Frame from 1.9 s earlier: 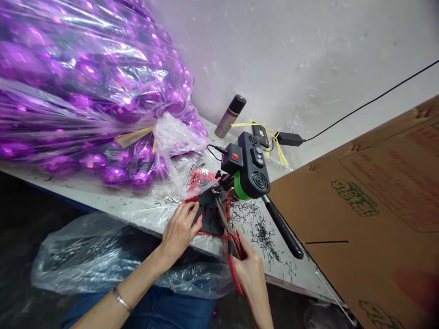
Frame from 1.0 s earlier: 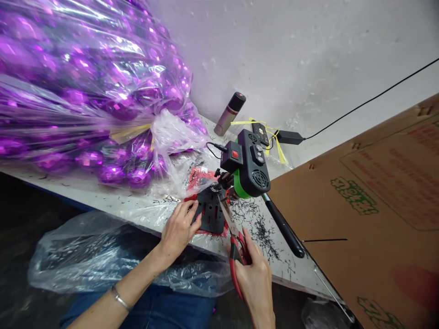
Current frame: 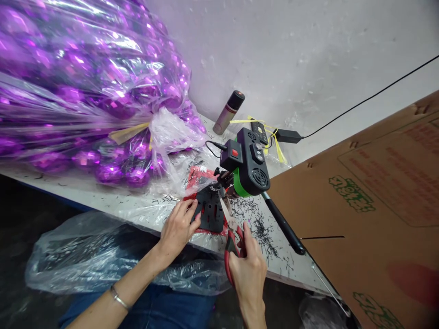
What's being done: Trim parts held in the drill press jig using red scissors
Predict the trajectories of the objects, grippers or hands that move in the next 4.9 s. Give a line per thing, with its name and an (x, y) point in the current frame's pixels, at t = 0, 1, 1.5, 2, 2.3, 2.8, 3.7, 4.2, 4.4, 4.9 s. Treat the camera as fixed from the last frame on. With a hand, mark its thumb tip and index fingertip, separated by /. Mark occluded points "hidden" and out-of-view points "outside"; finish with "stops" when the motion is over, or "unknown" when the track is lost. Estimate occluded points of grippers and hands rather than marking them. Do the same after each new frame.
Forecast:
red-handled scissors: (232, 233) (236, 236) (235, 232) (237, 231) (238, 229) (243, 228) (243, 227) (242, 226) (246, 227) (246, 224)
right hand: (239, 254)/(246, 224) (244, 261)/(247, 228) (242, 253)/(245, 221) (245, 251)/(246, 220) (248, 249)/(247, 218) (253, 249)/(247, 221) (249, 244)/(243, 223) (244, 237)/(242, 220) (245, 233)/(244, 215) (253, 232)/(244, 209)

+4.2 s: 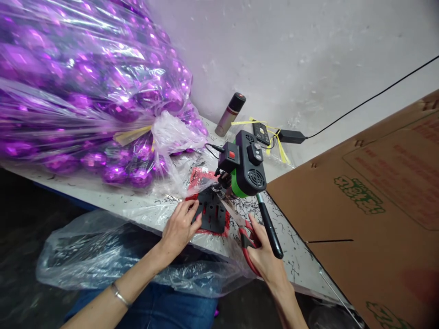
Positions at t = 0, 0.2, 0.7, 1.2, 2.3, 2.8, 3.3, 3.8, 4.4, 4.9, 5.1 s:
right hand: (246, 237)/(243, 221) (247, 233)/(246, 215) (254, 233)/(245, 209) (256, 236)/(251, 213) (258, 244)/(248, 217) (254, 240)/(245, 210) (252, 238)/(247, 210) (255, 244)/(245, 216) (249, 239)/(245, 208) (246, 237)/(243, 208) (245, 236)/(243, 210)

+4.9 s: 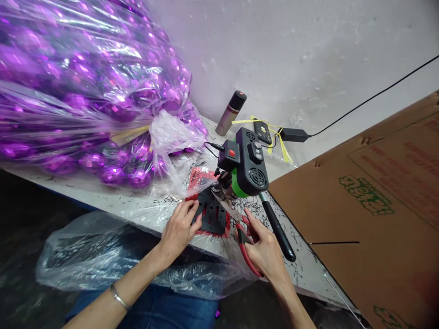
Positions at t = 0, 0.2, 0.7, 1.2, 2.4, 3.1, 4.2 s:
red-handled scissors: (241, 224) (242, 225) (241, 222) (240, 223) (243, 224) (242, 224) (258, 240)
left hand: (199, 215)/(203, 203) (200, 215)/(202, 203) (200, 215)/(201, 203) (200, 215)/(203, 204) (200, 215)/(202, 203) (200, 215)/(203, 203) (223, 201)/(225, 201)
right hand: (246, 239)/(244, 209) (246, 238)/(244, 211) (247, 235)/(248, 205) (246, 236)/(246, 209) (244, 235)/(248, 213) (242, 233)/(247, 213) (252, 249)/(262, 235)

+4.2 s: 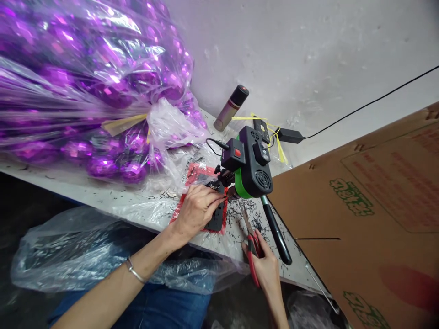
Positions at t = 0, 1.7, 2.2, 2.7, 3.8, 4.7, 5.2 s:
red-handled scissors: (250, 236) (249, 234) (249, 234) (249, 234) (236, 221) (240, 220) (236, 224)
left hand: (222, 199)/(223, 199) (219, 202)/(221, 199) (218, 200)/(223, 200) (218, 199)/(223, 201) (205, 228)/(208, 217) stops

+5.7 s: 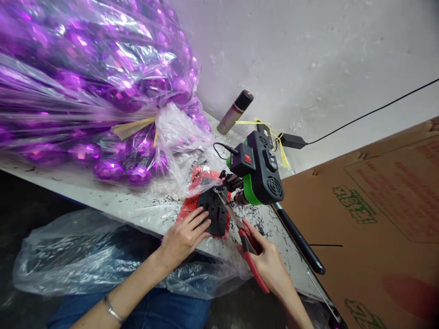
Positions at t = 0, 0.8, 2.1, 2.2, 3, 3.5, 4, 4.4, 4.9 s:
red-handled scissors: (243, 234) (252, 239) (242, 229) (242, 229) (240, 227) (237, 230) (245, 215) (237, 232) (241, 235)
right hand: (240, 246)/(239, 220) (250, 244)/(253, 224) (249, 246)/(247, 215) (247, 241)/(247, 214) (245, 239)/(246, 211) (242, 245)/(245, 216) (255, 227)/(243, 204) (240, 247)/(244, 219) (242, 249)/(242, 221)

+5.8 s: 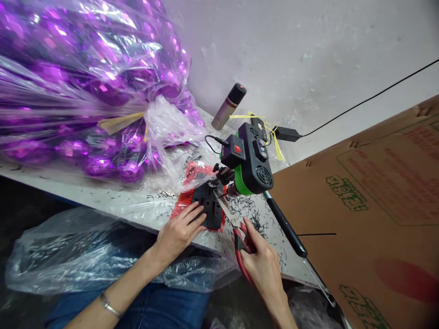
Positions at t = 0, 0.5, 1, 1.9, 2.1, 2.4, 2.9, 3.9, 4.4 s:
red-handled scissors: (238, 231) (236, 231) (230, 236) (236, 224) (236, 225) (237, 233) (239, 225) (241, 232) (241, 226)
right hand: (241, 242)/(243, 218) (238, 244)/(239, 218) (220, 242)/(223, 223) (237, 235)/(242, 212) (235, 234)/(241, 212) (224, 238)/(226, 218) (235, 235)/(240, 215) (228, 238)/(228, 219) (243, 234)/(247, 209)

